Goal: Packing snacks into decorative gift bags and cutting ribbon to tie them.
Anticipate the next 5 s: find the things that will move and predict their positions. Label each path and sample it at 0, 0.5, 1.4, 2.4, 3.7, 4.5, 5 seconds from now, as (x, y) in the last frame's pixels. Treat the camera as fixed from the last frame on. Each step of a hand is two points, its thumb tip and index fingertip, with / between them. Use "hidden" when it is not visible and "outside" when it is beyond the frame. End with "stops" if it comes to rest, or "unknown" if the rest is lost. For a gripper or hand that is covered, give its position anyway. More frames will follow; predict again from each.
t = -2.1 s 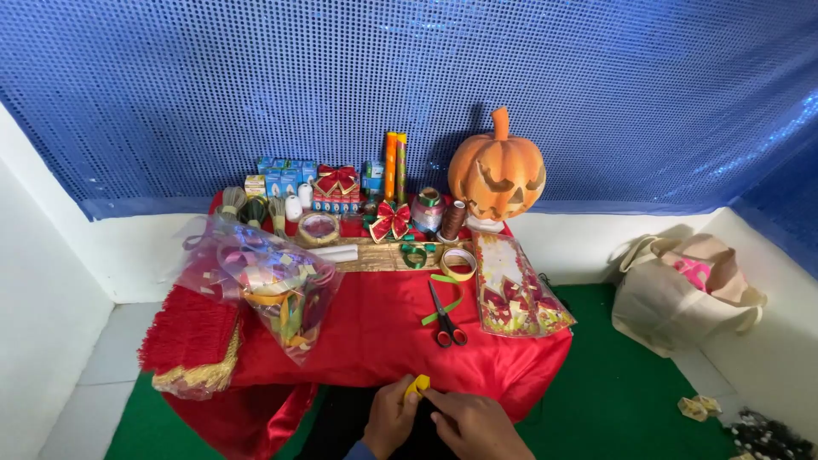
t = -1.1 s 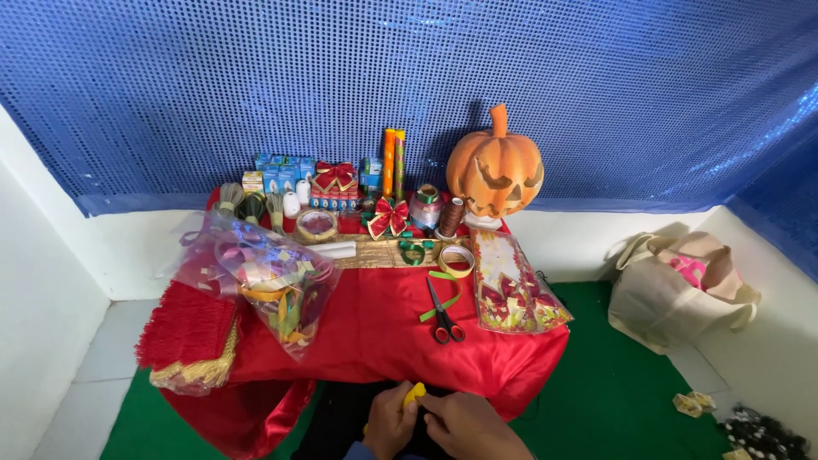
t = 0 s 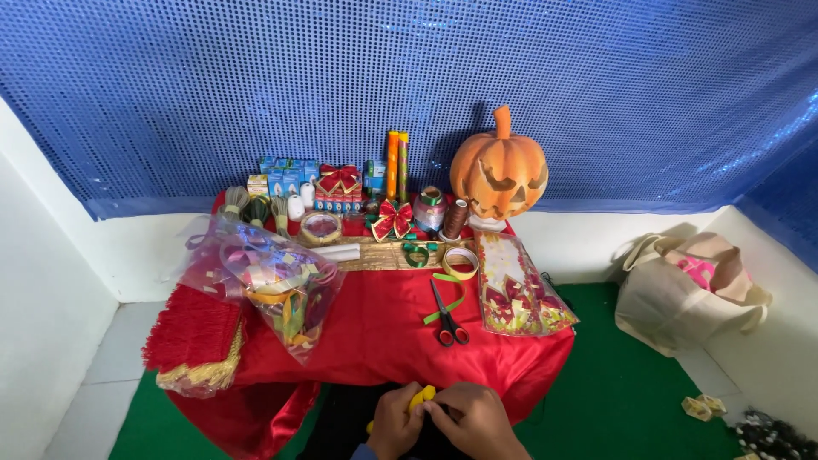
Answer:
right hand: (431, 411)/(434, 406) (435, 422)/(426, 409) (435, 418)/(429, 403) (425, 421)/(428, 412) (434, 389)/(429, 390) (433, 397)/(424, 394) (430, 396)/(424, 394)

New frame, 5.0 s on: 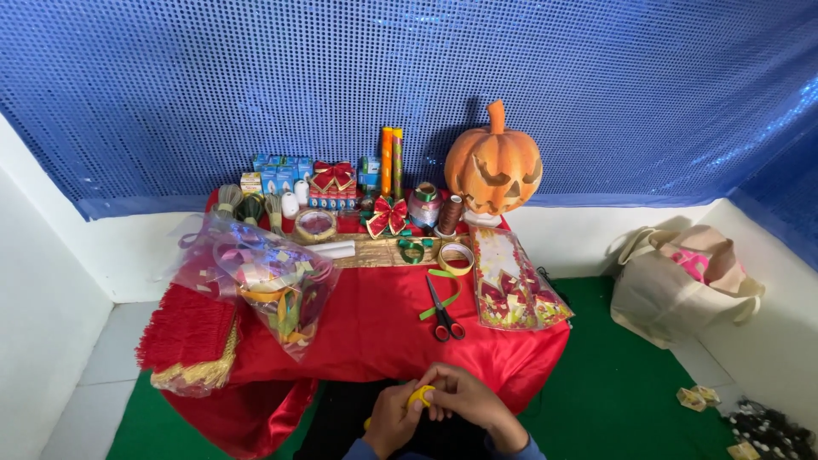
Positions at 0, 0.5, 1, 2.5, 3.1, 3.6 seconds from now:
left hand: (422, 400)/(424, 400) (423, 407)/(432, 397) (421, 403)/(431, 396) (431, 406)/(433, 407) (426, 402)/(430, 402) (427, 404)/(442, 398)
right hand: (426, 392)/(420, 389) (434, 385)/(421, 391) (431, 388)/(417, 390) (434, 381)/(417, 388) (434, 389)/(417, 389) (440, 374)/(418, 396)

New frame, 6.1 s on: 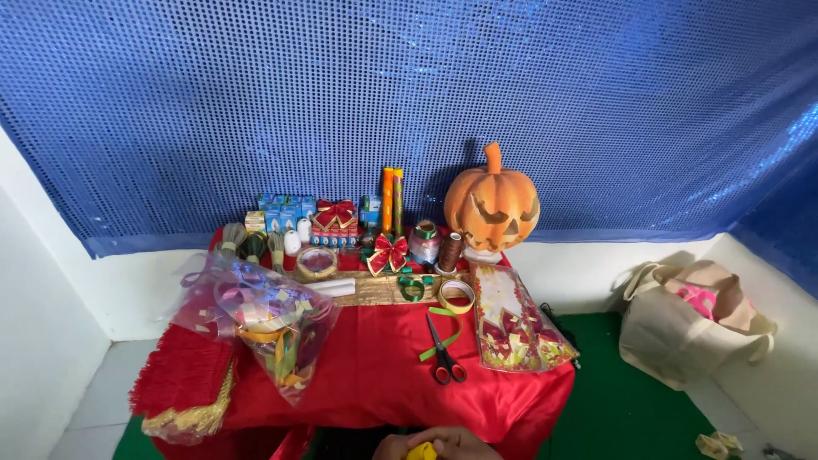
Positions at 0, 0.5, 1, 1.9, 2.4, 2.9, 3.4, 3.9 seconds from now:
yellow plastic utility cutter: hidden hidden outside (414, 444) (418, 451) stops

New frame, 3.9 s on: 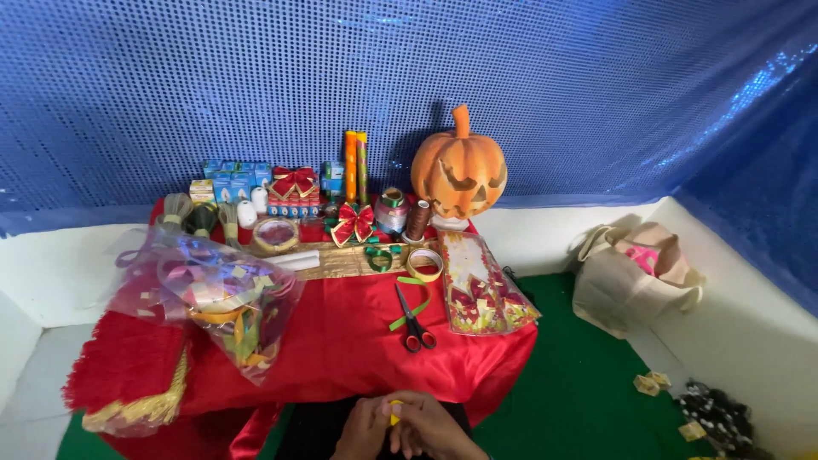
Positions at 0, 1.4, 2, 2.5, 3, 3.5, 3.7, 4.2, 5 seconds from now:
yellow plastic utility cutter: (395, 413) (401, 401) (403, 409) (400, 407) (399, 408) (400, 422) (409, 418) (410, 400) (416, 410)
left hand: (389, 407)/(396, 416) (394, 395)/(406, 408) (399, 402)/(406, 416) (392, 399)/(409, 401) (391, 398)/(412, 397) (398, 409)/(398, 428) (408, 403)/(408, 420) (405, 394)/(412, 405) (415, 405)/(412, 419)
right hand: (393, 406)/(383, 413) (404, 392)/(387, 404) (406, 408)/(394, 410) (408, 403)/(388, 403) (408, 397)/(388, 403) (408, 423)/(395, 416) (419, 415)/(405, 410) (418, 393)/(400, 397) (421, 404)/(412, 408)

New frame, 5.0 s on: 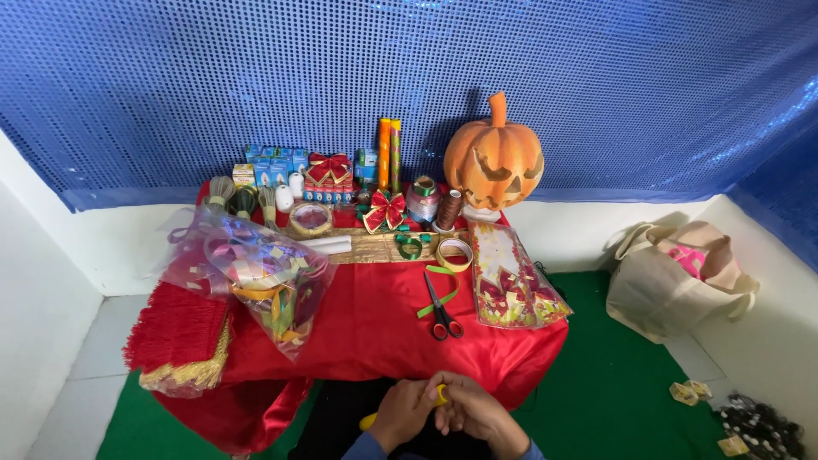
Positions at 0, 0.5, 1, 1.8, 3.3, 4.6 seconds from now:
yellow plastic utility cutter: (437, 396) (433, 387) (429, 389) (421, 405) hidden hidden
left hand: (437, 392)/(433, 405) (431, 385)/(429, 400) (426, 385)/(426, 401) (419, 392)/(416, 415) unknown
right hand: (442, 391)/(434, 394) (438, 381)/(426, 372) (441, 399)/(439, 391) (430, 406)/(420, 397) unknown

